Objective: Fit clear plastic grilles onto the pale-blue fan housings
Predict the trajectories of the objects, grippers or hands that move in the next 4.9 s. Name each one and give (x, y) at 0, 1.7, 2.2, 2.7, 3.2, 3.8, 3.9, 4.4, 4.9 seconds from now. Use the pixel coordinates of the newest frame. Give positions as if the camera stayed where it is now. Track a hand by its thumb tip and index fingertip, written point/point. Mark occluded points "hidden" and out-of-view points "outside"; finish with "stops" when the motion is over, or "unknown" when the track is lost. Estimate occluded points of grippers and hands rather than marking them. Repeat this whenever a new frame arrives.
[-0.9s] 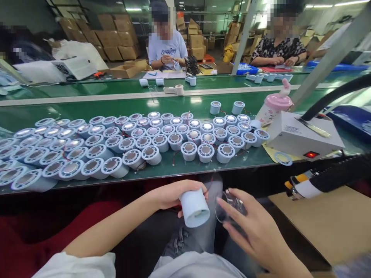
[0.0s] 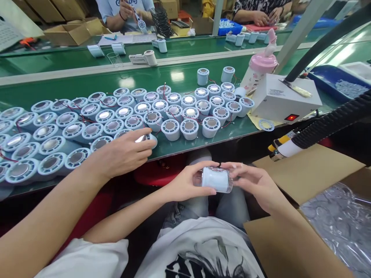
pale-blue fan housing: (215, 180) (58, 127) (64, 123) stops
pale-blue fan housing: hidden (126, 146) (128, 144) (145, 153) (200, 182) (210, 187) (213, 185) (214, 187) (216, 188)
clear plastic grille: (220, 181) hidden hidden (232, 195) (221, 184) (218, 189) (218, 186) (220, 189) (222, 190)
left hand: (218, 196)/(221, 167) (70, 130)/(43, 120) (157, 140)/(134, 134) (143, 145)/(146, 143) (211, 190)/(210, 176) (213, 207)/(220, 173) (214, 203)/(219, 172) (213, 211)/(219, 169) (214, 212)/(222, 171)

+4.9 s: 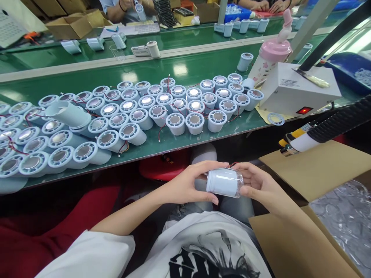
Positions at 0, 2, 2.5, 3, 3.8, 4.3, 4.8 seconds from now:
pale-blue fan housing: (222, 182) (74, 121) (77, 115) stops
pale-blue fan housing: hidden (149, 137) (162, 141) (202, 183) (216, 179) (219, 183) (221, 185)
clear plastic grille: (228, 184) hidden (258, 198) (225, 175) (224, 180) (225, 185) (227, 187)
left hand: (221, 206)/(229, 165) (106, 121)/(77, 112) (167, 143)/(160, 136) (213, 180)/(216, 180) (220, 194)/(220, 162) (218, 208)/(227, 166) (217, 210)/(229, 170)

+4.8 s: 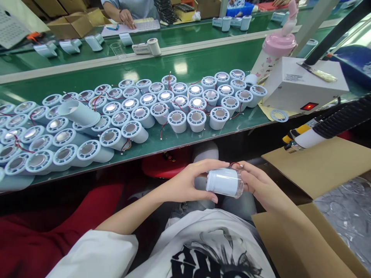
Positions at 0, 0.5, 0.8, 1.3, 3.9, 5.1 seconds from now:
pale-blue fan housing: (223, 181) (225, 183) (225, 181) (231, 184) (189, 63) (189, 63)
pale-blue fan housing: hidden hidden hidden hidden (171, 150) (221, 174)
clear plastic grille: (230, 183) (231, 184) (231, 182) (235, 185) (189, 65) (189, 65)
clear plastic grille: hidden hidden hidden hidden (244, 186) (228, 176)
left hand: (219, 207)/(231, 166) (217, 207)/(233, 170) (222, 203)/(230, 167) (224, 205)/(236, 165) (168, 130)/(178, 146) (224, 190)/(227, 160)
right hand: (238, 171)/(232, 172) (233, 165)/(226, 181) (236, 167)/(230, 179) (242, 195)/(236, 171) (241, 193)/(229, 176) (231, 189)/(229, 173)

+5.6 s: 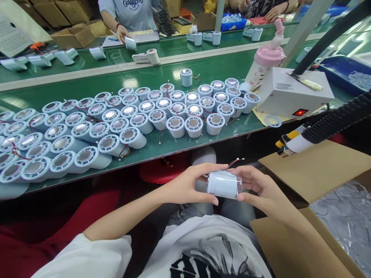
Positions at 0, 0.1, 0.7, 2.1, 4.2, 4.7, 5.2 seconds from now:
pale-blue fan housing: (223, 184) (223, 184) (226, 182) (251, 186) (174, 71) (184, 72) (184, 72)
pale-blue fan housing: (176, 126) (176, 126) (176, 126) (176, 126) (176, 126) (187, 144) (200, 165)
clear plastic grille: (229, 185) (230, 186) (231, 184) (257, 189) (174, 73) (184, 74) (184, 74)
left hand: (220, 207)/(229, 166) (220, 208)/(229, 166) (222, 204)/(232, 163) (241, 205)/(261, 173) (178, 76)/(166, 79) unknown
right hand: (235, 195)/(231, 176) (235, 192)/(231, 175) (240, 181)/(234, 173) (272, 173)/(255, 185) unknown

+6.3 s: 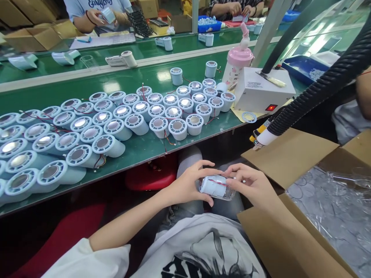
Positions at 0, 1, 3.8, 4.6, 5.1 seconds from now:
pale-blue fan housing: (214, 186) (232, 180) hidden hidden hidden
pale-blue fan housing: (159, 127) (159, 127) (142, 150) (198, 179) (202, 180)
clear plastic grille: (221, 189) (282, 182) (213, 185) (207, 180) (211, 181)
left hand: (218, 207)/(222, 174) (238, 194)/(240, 171) (148, 157)/(150, 144) (206, 200)/(207, 169) (205, 193)/(208, 166)
right hand: (226, 180)/(235, 193) (286, 196)/(296, 178) (218, 186)/(210, 184) (212, 177)/(218, 186) (216, 195)/(211, 177)

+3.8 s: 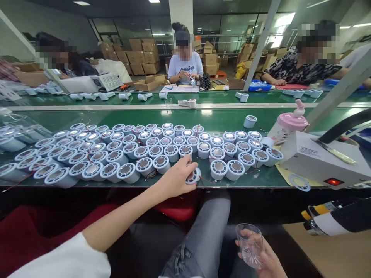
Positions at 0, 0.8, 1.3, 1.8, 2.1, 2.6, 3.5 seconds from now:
pale-blue fan housing: (193, 175) (237, 227) (244, 232) (247, 243) (248, 247) (247, 247) (252, 249)
clear plastic grille: (250, 245) (248, 235) (253, 239) (254, 249) (255, 252) (255, 253) (258, 254)
left hand: (195, 182)/(199, 171) (243, 260)/(248, 220) (246, 251)/(250, 218) (242, 276)/(257, 225) (241, 277)/(257, 227) (239, 277)/(257, 230) (251, 277)/(258, 228)
right hand: (258, 249)/(247, 241) (255, 234)/(261, 251) (256, 260)/(254, 234) (259, 269)/(257, 237) (262, 266)/(258, 237) (265, 244)/(256, 241) outside/(257, 245)

